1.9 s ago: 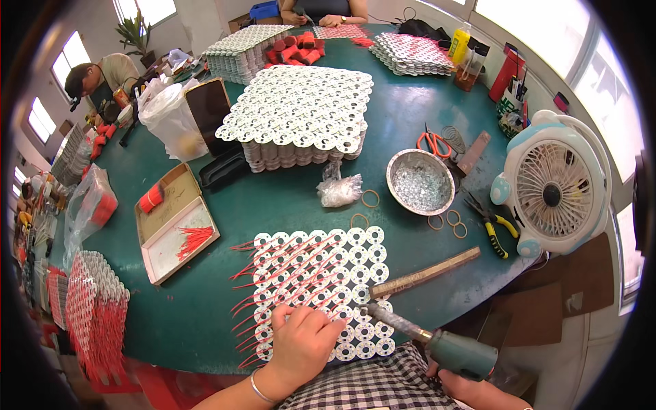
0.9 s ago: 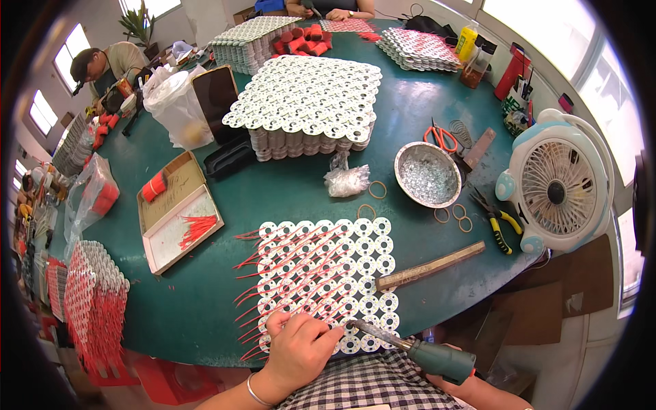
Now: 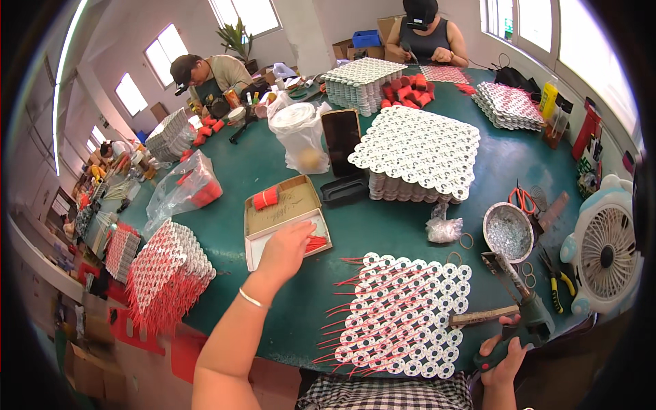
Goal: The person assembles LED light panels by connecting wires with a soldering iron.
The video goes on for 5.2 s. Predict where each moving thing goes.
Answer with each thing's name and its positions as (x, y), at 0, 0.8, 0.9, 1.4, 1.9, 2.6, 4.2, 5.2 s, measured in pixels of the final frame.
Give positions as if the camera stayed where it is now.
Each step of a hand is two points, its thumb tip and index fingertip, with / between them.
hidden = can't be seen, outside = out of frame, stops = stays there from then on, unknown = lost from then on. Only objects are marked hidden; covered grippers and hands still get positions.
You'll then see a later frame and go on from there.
green soldering gun: (531, 313) (529, 312) (529, 312) (532, 310) (534, 309) (533, 311) (510, 320) (454, 357)
bunch of short red wires: hidden hidden (317, 230) (299, 216) (301, 212) (296, 215) (433, 351) (423, 372)
left hand: (307, 239)/(309, 226) (314, 232)/(315, 230) (314, 232)/(315, 228) (302, 220)/(305, 217) (301, 218)/(300, 219) (299, 218)/(305, 216) (436, 357)/(444, 356) (427, 377)/(436, 373)
right hand: (517, 337)/(517, 314) (513, 339)/(515, 314) (513, 338)/(516, 313) (515, 338)/(517, 312) (517, 337)/(520, 312) (517, 337)/(519, 311) (484, 357)/(489, 321) (461, 384)/(448, 362)

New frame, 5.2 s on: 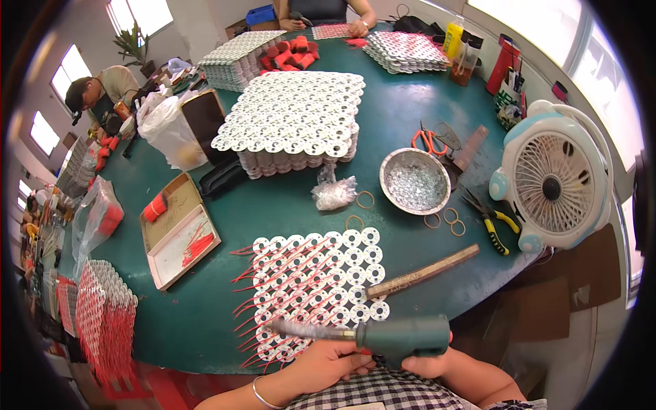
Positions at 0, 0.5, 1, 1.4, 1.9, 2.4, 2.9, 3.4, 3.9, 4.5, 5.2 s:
green soldering gun: (387, 336) (467, 325) (456, 359) (444, 372) (438, 371) (457, 358) (443, 375) (436, 378) (455, 367) (444, 371) (495, 345)
bunch of short red wires: (363, 354) (327, 348) (347, 343) (345, 345) (344, 345) (343, 345) (342, 356) (341, 357) (340, 359) (347, 359) (349, 359)
left hand: (368, 359)/(379, 350) (315, 350)/(324, 342) (336, 354)/(341, 347) (337, 353)/(340, 349) (337, 354)/(338, 350) (335, 354)/(336, 348) (332, 366)/(336, 359) (333, 366)/(336, 358) (327, 367)/(332, 359) (336, 368)/(340, 363) (337, 368)/(342, 362)
right hand: (405, 364)/(383, 342) (475, 355)/(451, 329) (444, 387)/(440, 366) (431, 385)/(434, 363) (432, 387)/(432, 375) (444, 381)/(437, 366) (435, 392)/(437, 375) (429, 391)/(429, 378) (442, 388)/(440, 371) (441, 392)/(436, 375) (483, 375)/(478, 342)

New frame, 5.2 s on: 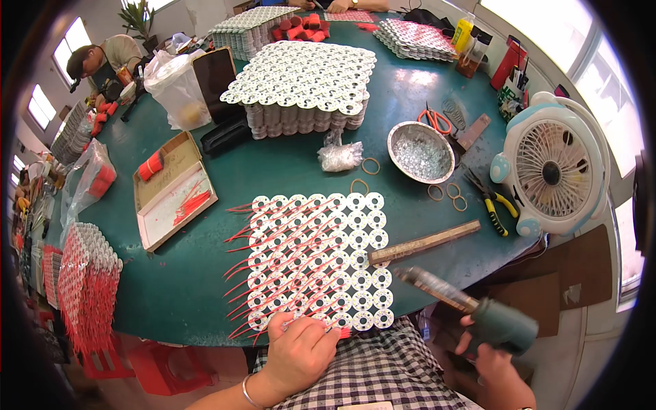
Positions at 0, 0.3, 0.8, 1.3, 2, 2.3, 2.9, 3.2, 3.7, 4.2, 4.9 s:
green soldering gun: (494, 320) (565, 235) (478, 227) (439, 246) (430, 251) (450, 243) (439, 252) (434, 258) (469, 256) (443, 280) (430, 284)
bunch of short red wires: (342, 333) (299, 322) (350, 217) (345, 216) (346, 217) (346, 214) (352, 221) (352, 221) (323, 229) (349, 234) (350, 234)
left hand: (330, 343)/(335, 335) (289, 327)/(295, 316) (333, 222)/(342, 216) (334, 228)/(341, 217) (334, 228)/(342, 217) (337, 223)/(342, 217) (343, 229)/(346, 222) (343, 230)/(346, 223) (310, 236)/(318, 221) (338, 243)/(343, 234) (338, 245)/(345, 235)
right hand: (484, 349)/(475, 317) (550, 267)/(563, 230) (477, 254)/(468, 226) (439, 269)/(437, 244) (436, 274)/(436, 247) (451, 266)/(445, 242) (441, 273)/(439, 249) (438, 278)/(437, 251) (463, 277)/(457, 254) (429, 301)/(436, 274) (424, 308)/(435, 271)

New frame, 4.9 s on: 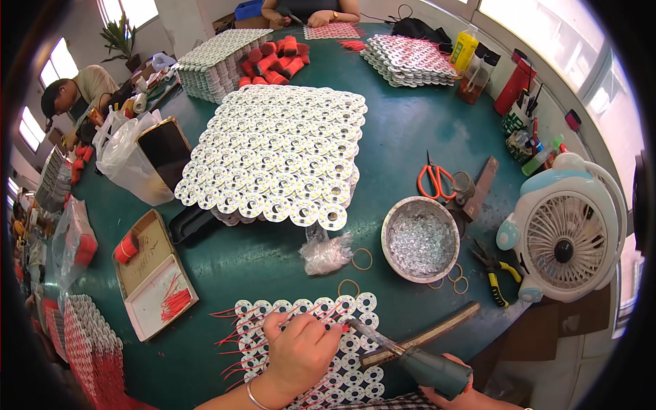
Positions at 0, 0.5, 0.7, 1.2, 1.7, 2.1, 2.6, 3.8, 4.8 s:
green soldering gun: (424, 367) (458, 353) (442, 373) (430, 372) (447, 369) (435, 377) (428, 379) (446, 341) (458, 339)
bunch of short red wires: (343, 329) (348, 336) (350, 336) (349, 335) (347, 334) (345, 345) (342, 347) (356, 305) (353, 306)
left hand: (331, 339)/(337, 332) (336, 341)/(340, 335) (339, 344)/(343, 340) (340, 343)/(343, 339) (338, 340)/(340, 337) (336, 354)/(340, 348) (334, 356)/(335, 350) (346, 314)/(351, 309) (338, 316)/(346, 311)
right hand: (417, 387)/(430, 355) (446, 377)/(440, 362) (426, 391)/(432, 369) (419, 391)/(430, 368) (423, 386)/(433, 369) (425, 392)/(435, 374) (420, 398)/(430, 374) (440, 360)/(444, 347) (451, 360)/(453, 334)

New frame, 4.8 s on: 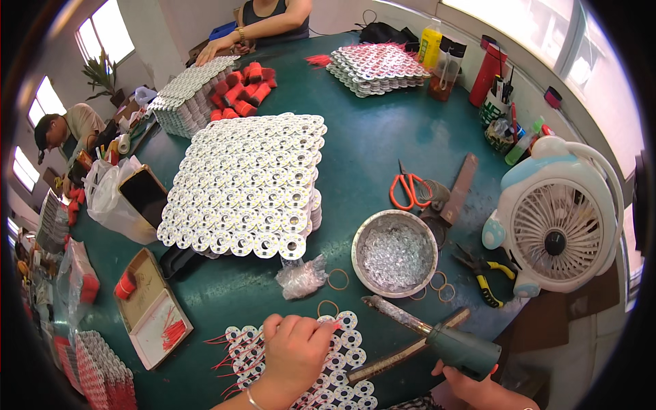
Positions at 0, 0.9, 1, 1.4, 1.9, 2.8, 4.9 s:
green soldering gun: (451, 346) (433, 357) (429, 358) (454, 353) (440, 369) (434, 367) (433, 373)
bunch of short red wires: (335, 325) (345, 329) (345, 329) (344, 328) (344, 345) (342, 341) (347, 343)
left hand: (322, 336)/(328, 330) (337, 337)/(340, 333) (337, 337)/(340, 332) (339, 337)/(340, 333) (333, 353)/(339, 350) (337, 348)/(338, 348) (341, 354)/(346, 348)
right hand: (446, 367)/(444, 342) (430, 376)/(437, 359) (429, 376)/(437, 356) (447, 374)/(439, 356) (433, 390)/(439, 376) (432, 388)/(430, 369) (433, 390)/(433, 372)

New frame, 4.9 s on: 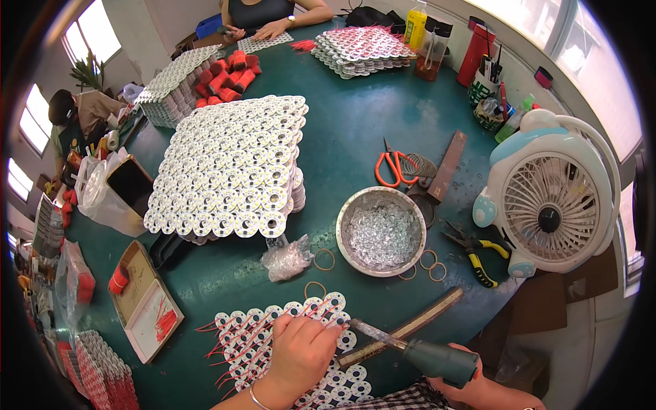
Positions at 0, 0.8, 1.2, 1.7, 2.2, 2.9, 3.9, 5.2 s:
green soldering gun: (428, 358) (469, 322) (478, 325) (451, 373) (431, 381) (437, 383) (425, 385) (462, 354)
long flat brown bar: (404, 331) (401, 336) (407, 322) (377, 303) stops
bunch of short red wires: (339, 327) hidden hidden (323, 349) (329, 351) (328, 353) (323, 361) hidden
left hand: (333, 338)/(338, 332) (336, 379)/(343, 375) (346, 362)/(350, 353) (317, 359)/(321, 355) (323, 361)/(328, 358) (325, 362)/(328, 359) (322, 371)/(324, 365) (282, 345)/(276, 342)
right hand: (429, 375)/(428, 357) (461, 351)/(460, 323) (470, 351)/(469, 324) (433, 384)/(432, 361) (421, 391)/(429, 366) (420, 395)/(423, 366) (415, 401)/(417, 375) (443, 377)/(434, 357)

